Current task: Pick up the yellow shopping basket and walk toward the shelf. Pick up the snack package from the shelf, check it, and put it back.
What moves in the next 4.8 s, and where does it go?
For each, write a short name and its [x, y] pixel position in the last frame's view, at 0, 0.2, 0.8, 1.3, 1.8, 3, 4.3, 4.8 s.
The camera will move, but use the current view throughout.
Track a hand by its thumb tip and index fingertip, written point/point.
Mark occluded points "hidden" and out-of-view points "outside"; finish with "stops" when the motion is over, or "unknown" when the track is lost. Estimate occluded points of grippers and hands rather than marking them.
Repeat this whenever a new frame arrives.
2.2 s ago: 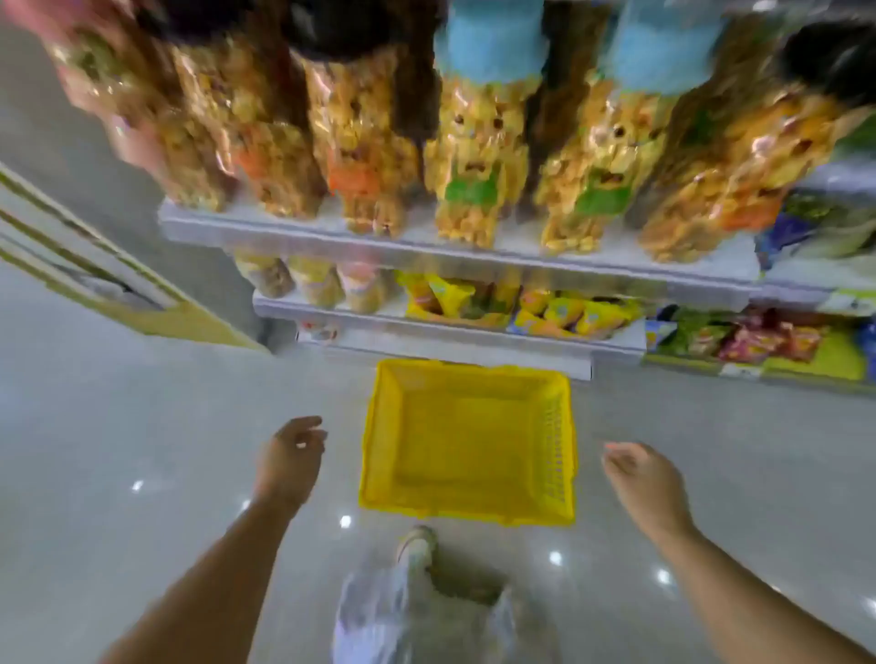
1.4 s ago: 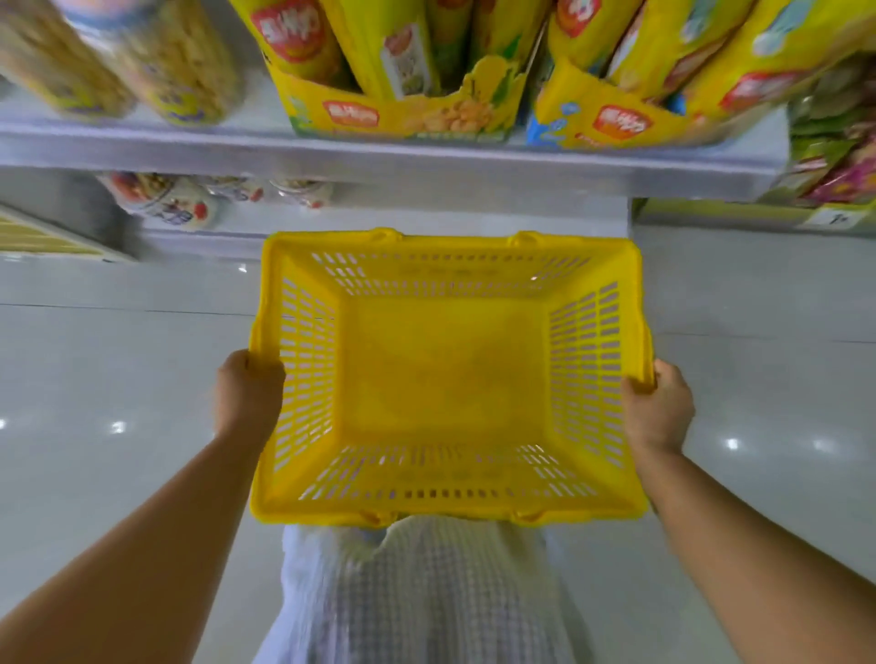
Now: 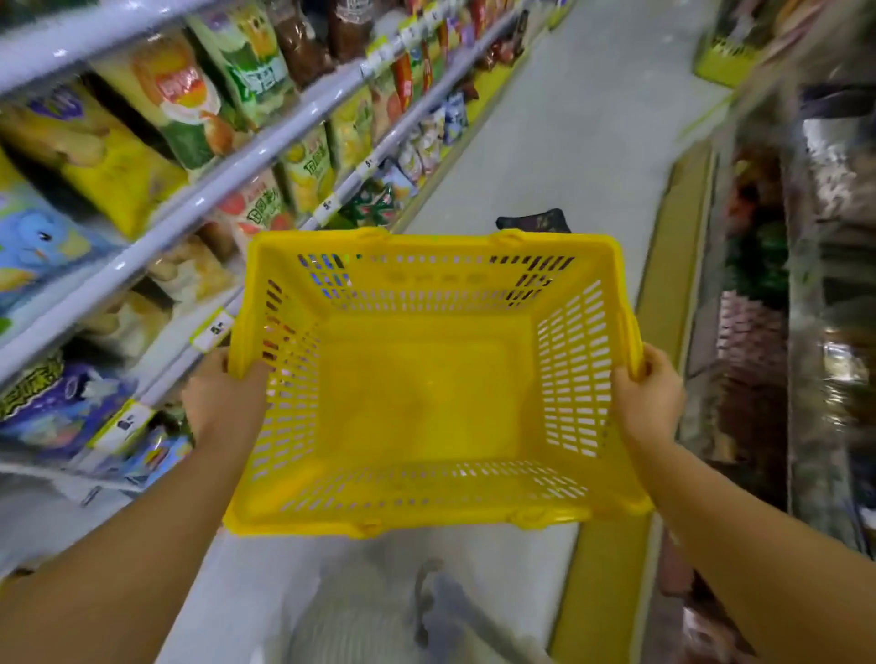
yellow shopping basket: [435, 386] [468, 307] [568, 138] [627, 63] [670, 26] [643, 113] [663, 177] [663, 177]
left hand: [254, 358]/[251, 362] [316, 264]/[310, 266] [463, 78]/[459, 83] [536, 15]/[535, 16] outside [604, 72]/[600, 72] [649, 149]/[654, 145] [732, 114]/[736, 113]
right hand: [623, 369]/[628, 350] [639, 307]/[645, 295] [707, 158]/[719, 152] [745, 67]/[753, 63] [769, 39]/[777, 39] [703, 131]/[712, 133] [681, 188]/[690, 186] [748, 118]/[752, 115]

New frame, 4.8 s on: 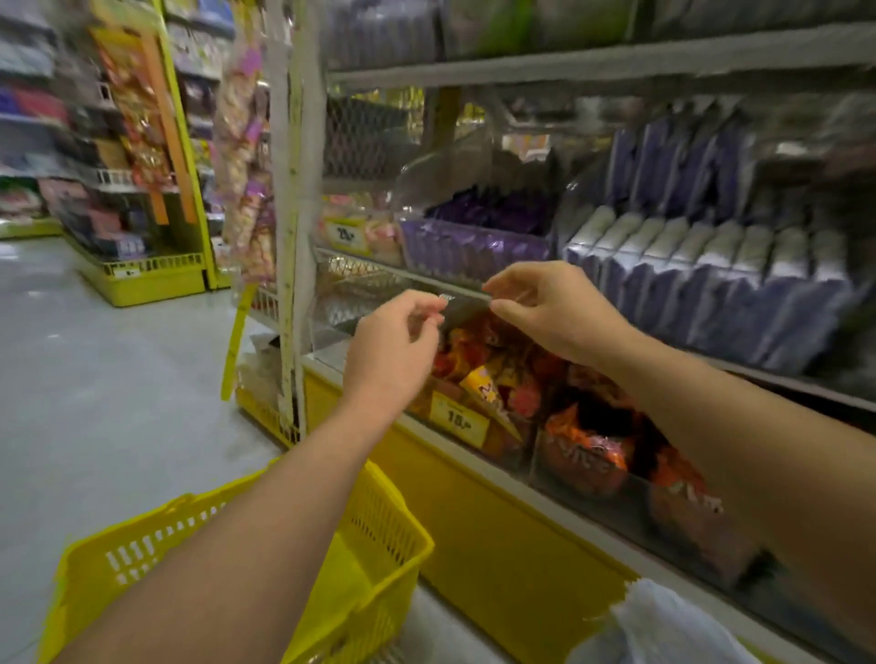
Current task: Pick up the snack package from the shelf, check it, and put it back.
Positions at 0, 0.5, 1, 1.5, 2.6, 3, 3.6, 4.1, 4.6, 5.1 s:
purple and white seaweed roll packet: [582, 253] [582, 253] [571, 272] [596, 187] [651, 391] [625, 460] [626, 474] [612, 477] [640, 443] [660, 437]
left hand: [434, 317]/[450, 309] [542, 250]/[561, 234] [542, 229]/[552, 229] [542, 218]/[551, 223] [631, 427]/[637, 366] [619, 406]/[629, 416] [607, 411]/[635, 428] [588, 398]/[615, 420] [590, 445]/[610, 437] [593, 471]/[617, 427]
right hand: [491, 301]/[482, 292] [608, 233]/[594, 230] [567, 243]/[554, 248] [602, 151]/[606, 156] [689, 350]/[687, 338] [645, 427]/[628, 413] [661, 435]/[634, 428] [672, 419]/[625, 427] [671, 429]/[623, 428] [696, 426]/[642, 424]

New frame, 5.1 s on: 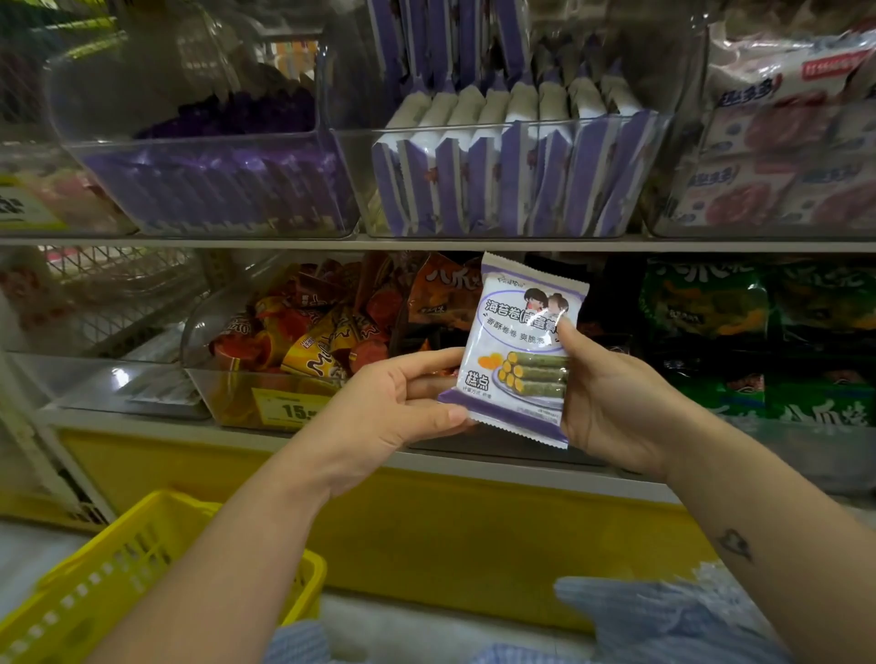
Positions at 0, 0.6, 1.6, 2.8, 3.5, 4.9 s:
purple and white seaweed roll packet: [520, 350] [482, 336] [452, 352] [444, 360] [414, 353] [333, 58]
left hand: [464, 421]/[474, 356] [495, 389]/[477, 323] [418, 356]/[412, 314] [434, 358]/[412, 334] [389, 357]/[395, 330] [346, 39]/outside
right hand: [550, 324]/[498, 341] [509, 336]/[483, 312] [486, 417]/[491, 382] [486, 369]/[497, 398] [467, 408]/[478, 427] [400, 108]/[393, 109]

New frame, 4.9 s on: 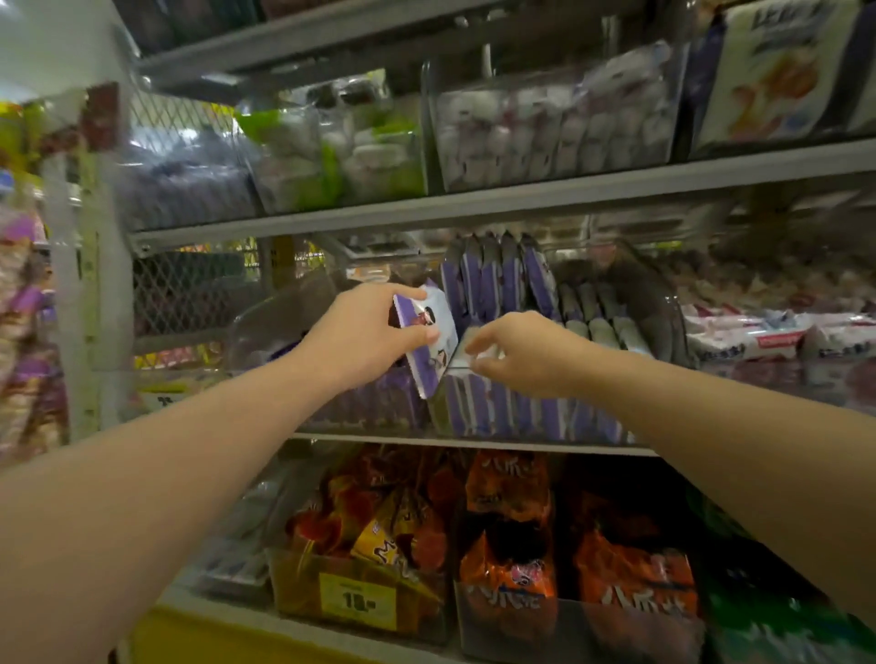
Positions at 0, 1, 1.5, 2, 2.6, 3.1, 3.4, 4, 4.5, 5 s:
purple and white seaweed roll packet: [428, 338] [440, 384] stops
purple and white seaweed roll packet: [463, 390] [463, 390] [456, 388] [455, 372] [484, 320] [524, 517] [530, 574] [518, 606] [507, 598] [522, 586]
left hand: [436, 326]/[425, 291] [450, 346]/[449, 358] [444, 353]/[444, 372] [439, 373]/[438, 378] [428, 323]/[447, 349] [536, 543]/[510, 463] [541, 587]/[525, 525] [485, 546]/[503, 536] [452, 526]/[489, 529] [491, 586]/[515, 557]
right hand: [467, 355]/[460, 350] [453, 367]/[437, 375] [457, 367]/[441, 374] [449, 343]/[440, 348] [535, 304]/[517, 298] [553, 472]/[527, 455] [550, 511]/[523, 514] [539, 533]/[507, 541] [526, 572]/[500, 588] [540, 566]/[506, 588]

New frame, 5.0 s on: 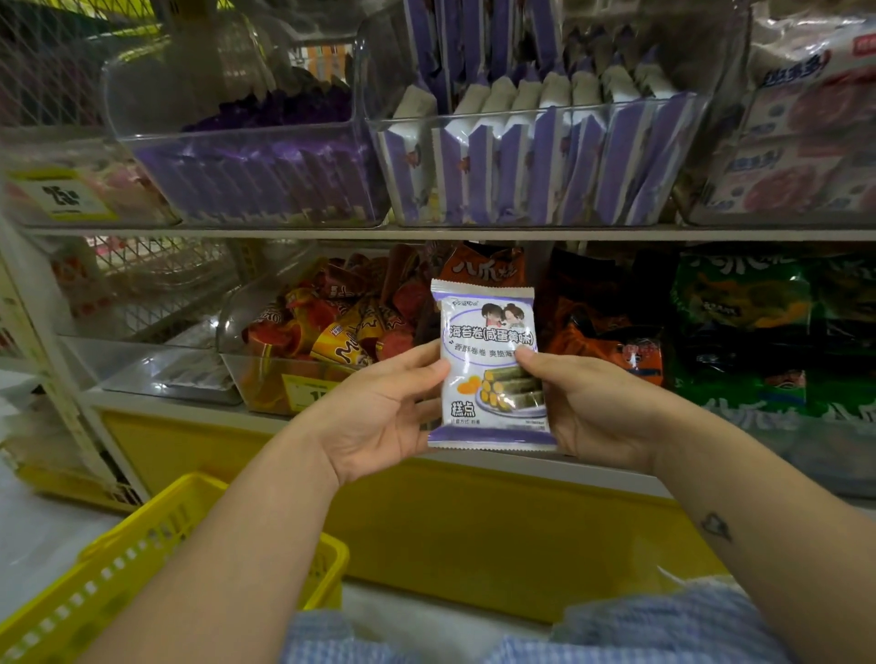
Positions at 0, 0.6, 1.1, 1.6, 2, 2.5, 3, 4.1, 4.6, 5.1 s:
purple and white seaweed roll packet: [489, 367] [480, 338] [490, 352] [464, 339] [439, 316] [433, 333] [485, 330] [461, 337] [478, 215] outside
left hand: [455, 369]/[483, 346] [486, 343]/[461, 302] [470, 365]/[482, 307] [440, 337]/[444, 308] [398, 320]/[412, 302] [389, 297]/[390, 298] [469, 352]/[451, 299] [425, 321]/[432, 292] [429, 263]/[396, 180] outside
right hand: [509, 354]/[471, 377] [502, 334]/[468, 315] [484, 388]/[495, 309] [466, 384]/[479, 278] [497, 349]/[501, 321] [521, 314]/[491, 333] [493, 327]/[493, 308] [463, 357]/[465, 310] [520, 226]/[524, 173] [456, 54]/[453, 79]

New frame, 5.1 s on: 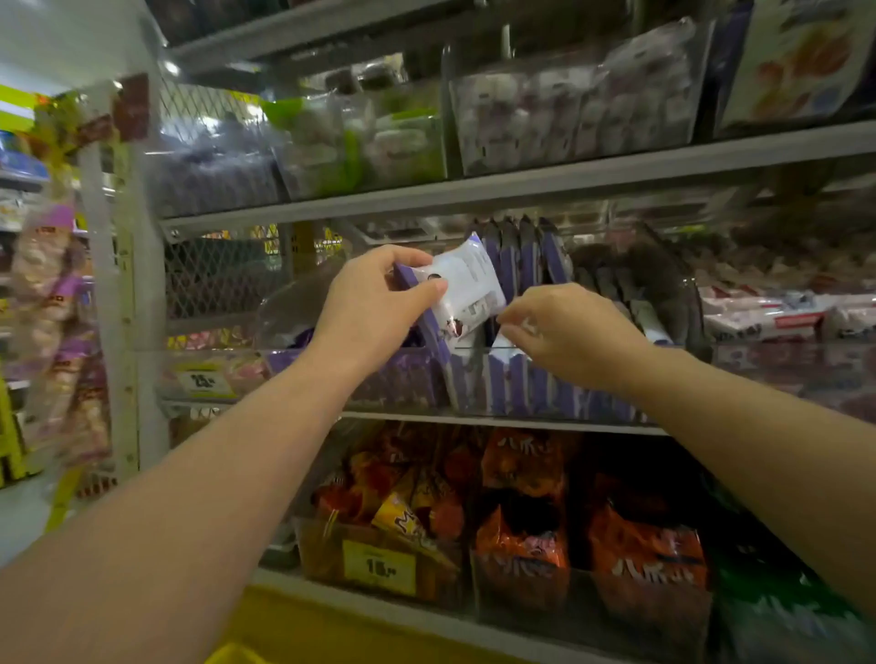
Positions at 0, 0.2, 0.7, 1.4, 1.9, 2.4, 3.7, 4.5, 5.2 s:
purple and white seaweed roll packet: [458, 290] [463, 285] [459, 280] [486, 344] [485, 364] stops
purple and white seaweed roll packet: [500, 375] [500, 375] [500, 375] [500, 375] [498, 348] [495, 266] [545, 568] [511, 611] [519, 554]
left hand: [441, 282]/[436, 261] [455, 252]/[445, 243] [452, 239]/[441, 240] [503, 317]/[485, 305] [475, 335]/[487, 345] [475, 339]/[492, 342] [536, 560]/[534, 521] [471, 513]/[495, 523] [504, 560]/[504, 525]
right hand: [501, 320]/[498, 327] [492, 345]/[493, 339] [492, 342]/[487, 349] [494, 337]/[489, 351] [492, 362]/[474, 366] [505, 249]/[495, 259] [564, 492]/[539, 493] [539, 514]/[496, 526] [517, 558]/[504, 537]

